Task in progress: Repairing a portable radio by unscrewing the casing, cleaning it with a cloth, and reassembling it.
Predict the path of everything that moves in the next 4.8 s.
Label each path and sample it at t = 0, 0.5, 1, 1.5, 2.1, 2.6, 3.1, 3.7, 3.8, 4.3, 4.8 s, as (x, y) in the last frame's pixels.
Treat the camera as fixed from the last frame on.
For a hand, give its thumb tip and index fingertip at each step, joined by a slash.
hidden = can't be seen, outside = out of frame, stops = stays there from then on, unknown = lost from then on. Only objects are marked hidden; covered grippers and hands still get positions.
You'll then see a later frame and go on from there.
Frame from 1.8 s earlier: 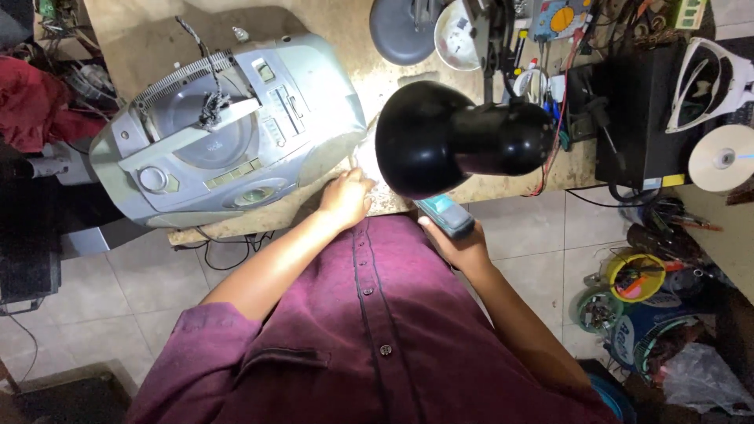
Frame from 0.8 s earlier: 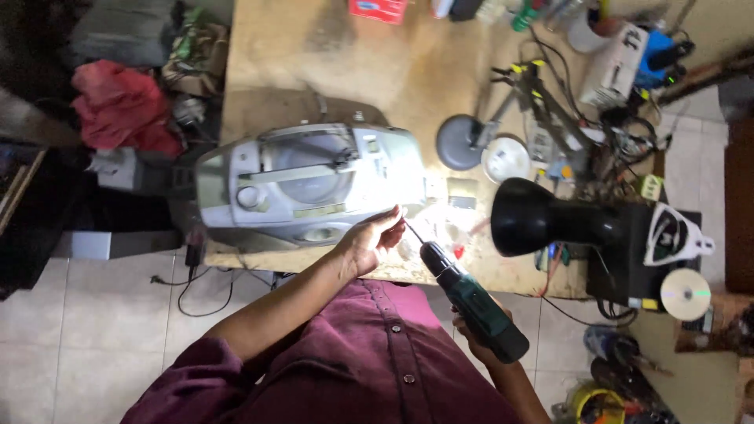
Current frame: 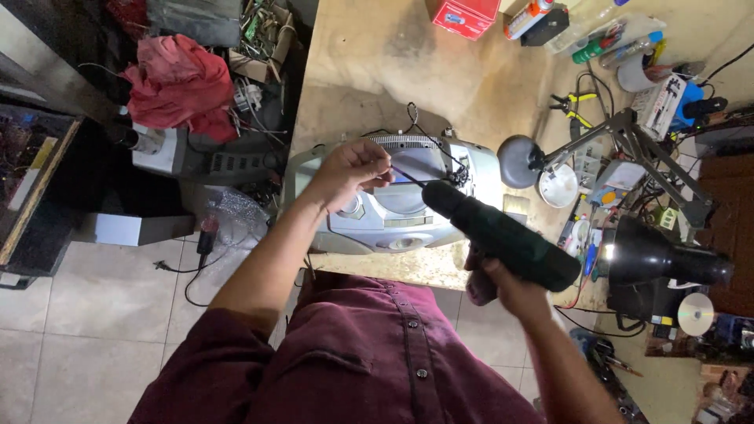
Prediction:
teal cordless drill: (504, 241) (499, 163) (488, 143) (408, 120) (397, 124) stops
left hand: (391, 165)/(388, 156) (374, 143)/(371, 131) (371, 145)/(364, 135) (366, 129)/(362, 123) (363, 129)/(367, 119) (358, 123)/(367, 111) (358, 125)/(370, 115) stops
right hand: (474, 262)/(465, 264) (458, 187)/(483, 185) (447, 164)/(470, 168) (375, 144)/(410, 165) (371, 148)/(401, 162) (362, 143)/(400, 153) (366, 143)/(401, 152) stops

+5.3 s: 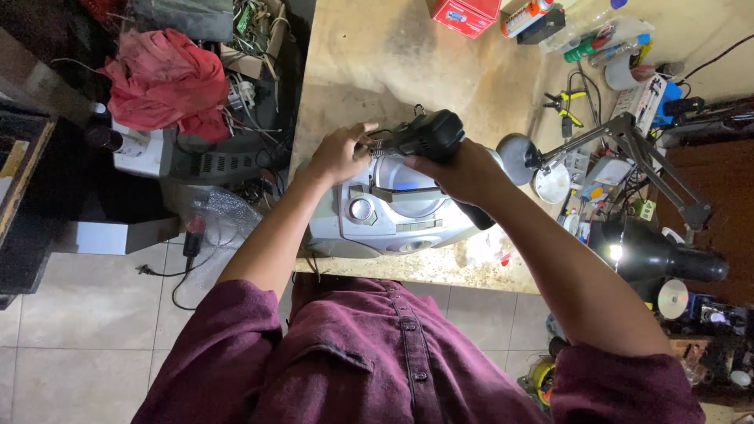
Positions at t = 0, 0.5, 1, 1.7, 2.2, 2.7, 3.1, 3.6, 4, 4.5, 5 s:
teal cordless drill: (431, 138) (451, 145) (455, 154) (446, 150) (433, 145) (427, 142) stops
left hand: (369, 151)/(381, 125) (387, 156)/(387, 139) (388, 159)/(386, 151) (374, 150)/(386, 132) (370, 141)/(382, 127) (369, 143)/(378, 127) (368, 142)/(377, 126) (370, 141)/(378, 126) (367, 138)/(378, 123) stops
right hand: (404, 162)/(429, 174) (422, 169)/(444, 181) (423, 179)/(443, 187) (414, 173)/(440, 182) (405, 169)/(427, 177) (401, 165)/(419, 162) (400, 165)/(419, 164) (400, 161)/(420, 164) (395, 160)/(418, 162) (396, 160)/(418, 159) (396, 160)/(416, 155)

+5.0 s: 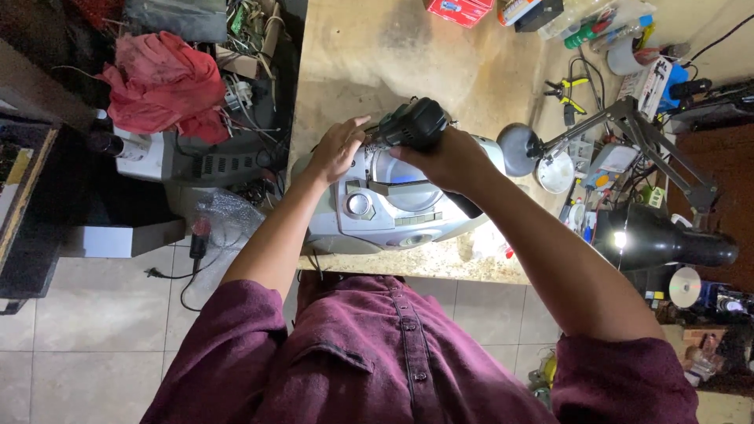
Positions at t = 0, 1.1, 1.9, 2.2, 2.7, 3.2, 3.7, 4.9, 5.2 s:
silver portable radio: (398, 194) (398, 194) (398, 194) (403, 190) (419, 190) (405, 184) stops
teal cordless drill: (416, 126) (411, 125) (406, 133) (511, 231) (551, 289) (545, 268) (544, 274) (563, 288) (561, 291)
clear plastic bag: (490, 241) (490, 241) (490, 241) (490, 241) (490, 241) (490, 241) (470, 245) (493, 248) (487, 248)
left hand: (359, 128)/(369, 113) (358, 128)/(355, 145) (361, 130)/(360, 142) (350, 131)/(353, 118) (396, 195)/(387, 177) (500, 265)/(505, 253) (461, 261)/(464, 246) (485, 251)/(484, 243) (478, 235)/(475, 231)
right hand: (388, 150)/(410, 144) (390, 150)/(406, 153) (387, 160)/(405, 153) (494, 262)/(504, 266) (537, 294)/(535, 304) (535, 270)/(535, 281) (536, 274)/(532, 284) (552, 289)/(546, 304) (549, 295)/(548, 310)

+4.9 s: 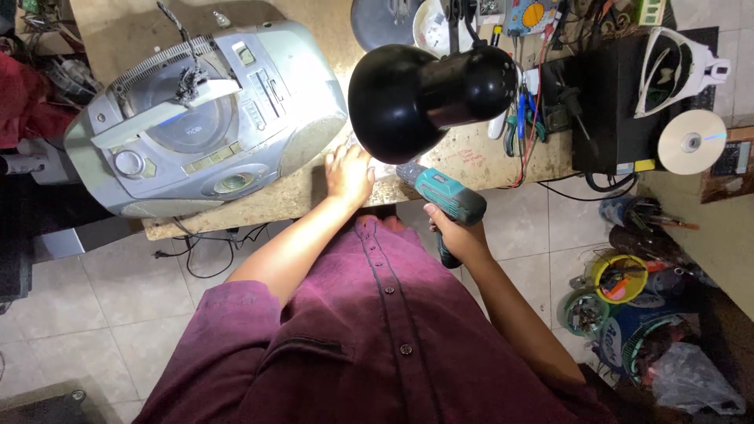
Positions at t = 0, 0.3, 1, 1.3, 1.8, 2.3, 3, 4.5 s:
silver portable radio: (206, 124) (206, 124) (206, 124) (206, 124) (206, 124) (206, 124) (206, 124) (206, 151)
teal cordless drill: (448, 197) (448, 200) (476, 227) (480, 228) (503, 232) (509, 240) (445, 225) (389, 215)
clear plastic bag: (375, 165) (385, 165) hidden hidden hidden (461, 129) (421, 127) (421, 127)
left hand: (372, 170)/(371, 160) (375, 152)/(373, 148) (379, 154)/(380, 153) (390, 163)/(391, 163) (427, 164)/(427, 164) (435, 151)/(433, 155) (343, 145)/(341, 140) (226, 148)/(241, 134)
right hand: (426, 202)/(430, 221) (428, 210)/(436, 228) (456, 229)/(455, 246) (459, 228)/(459, 244) (480, 231)/(476, 249) (486, 243)/(480, 253) (422, 242)/(422, 232) (363, 239)/(371, 243)

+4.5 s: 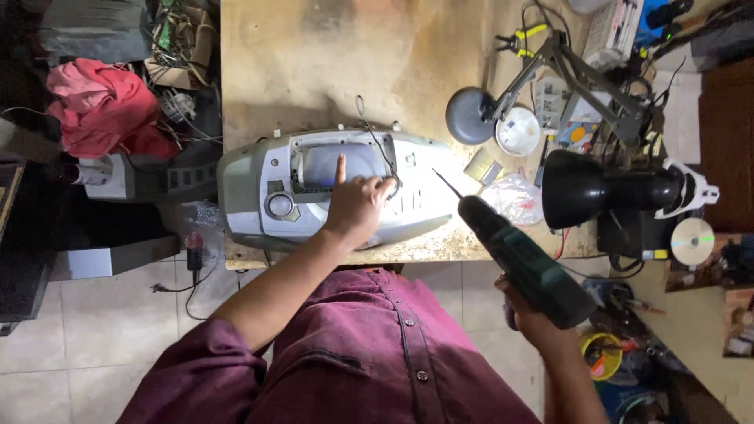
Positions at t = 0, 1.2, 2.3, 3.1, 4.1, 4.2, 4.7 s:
silver portable radio: (336, 192) (340, 202) (341, 202) (340, 202) (345, 204) stops
teal cordless drill: (527, 265) (450, 169) (442, 168) (444, 166) (489, 257) (492, 270) (479, 264)
left hand: (376, 193)/(390, 183) (347, 220)/(328, 173) (329, 206)/(319, 183) (330, 205)/(320, 182) (331, 156)/(321, 132) (333, 152)/(326, 125) (324, 194)/(315, 162)
right hand: (499, 283)/(503, 287) (419, 185)/(442, 175) (413, 185)/(434, 175) (417, 186)/(433, 173) (460, 261)/(477, 274) (461, 270)/(478, 282) (475, 285)/(488, 256)

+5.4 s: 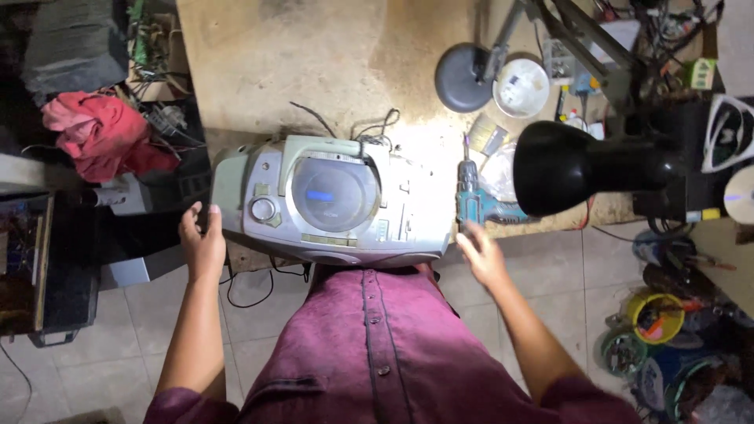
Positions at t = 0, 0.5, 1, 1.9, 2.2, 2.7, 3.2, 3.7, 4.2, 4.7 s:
silver portable radio: (335, 203) (320, 172) (311, 160) (311, 160) (311, 160) (311, 160) (311, 160) (311, 160) (317, 154) (311, 156)
red cloth: (106, 135) (106, 135) (106, 135) (100, 147) (14, 164) (188, 139) (264, 140) (273, 134) (227, 174) (271, 170)
left hand: (217, 208)/(200, 206) (189, 214)/(198, 219) (86, 229)/(132, 199) (102, 164)/(108, 165) outside (210, 171)/(183, 143) (253, 182)/(226, 152) (274, 154)/(258, 107) (203, 219)/(200, 207) (296, 199)/(293, 188)
right hand: (465, 233)/(464, 224) (450, 155)/(443, 151) (491, 156)/(466, 153) (461, 244)/(468, 259) (286, 197)/(303, 180) (304, 100)/(298, 87) (320, 169)/(324, 143) (325, 149)/(325, 117) (265, 221)/(259, 202) (320, 161)/(327, 124)

